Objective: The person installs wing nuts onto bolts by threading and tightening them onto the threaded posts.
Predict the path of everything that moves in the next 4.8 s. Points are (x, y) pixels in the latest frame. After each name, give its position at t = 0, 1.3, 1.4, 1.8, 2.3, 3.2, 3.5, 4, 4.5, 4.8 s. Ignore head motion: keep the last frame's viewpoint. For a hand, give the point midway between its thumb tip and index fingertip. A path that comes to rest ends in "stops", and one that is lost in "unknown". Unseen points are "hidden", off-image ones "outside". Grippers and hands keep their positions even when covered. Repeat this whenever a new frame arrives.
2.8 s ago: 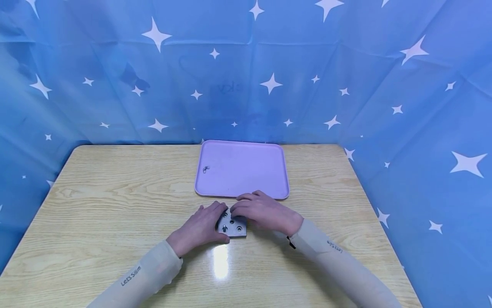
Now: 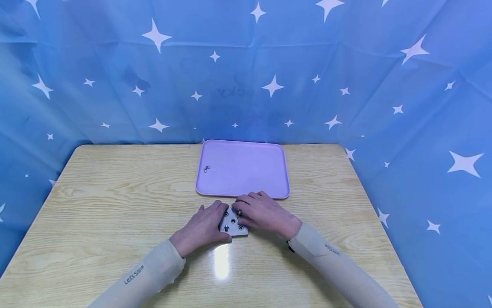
metal wing nut: (239, 212) (239, 211) (236, 211) (228, 208) (223, 209) stops
left hand: (235, 224) (227, 221) (225, 221) (221, 227) (223, 222) stops
right hand: (242, 214) (251, 226) (250, 225) (250, 213) (247, 209) (242, 219) (242, 219) (240, 187) (223, 164) (216, 162)

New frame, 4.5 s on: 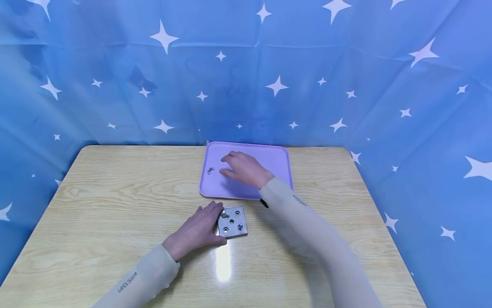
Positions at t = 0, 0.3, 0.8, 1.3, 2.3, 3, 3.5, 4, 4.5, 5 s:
metal wing nut: (211, 170) (211, 170) (209, 171) (208, 169) (223, 165) (238, 202) (241, 220) (240, 226) stops
right hand: (227, 166) (220, 165) (214, 170) (213, 170) (228, 164) (242, 202) (247, 224) stops

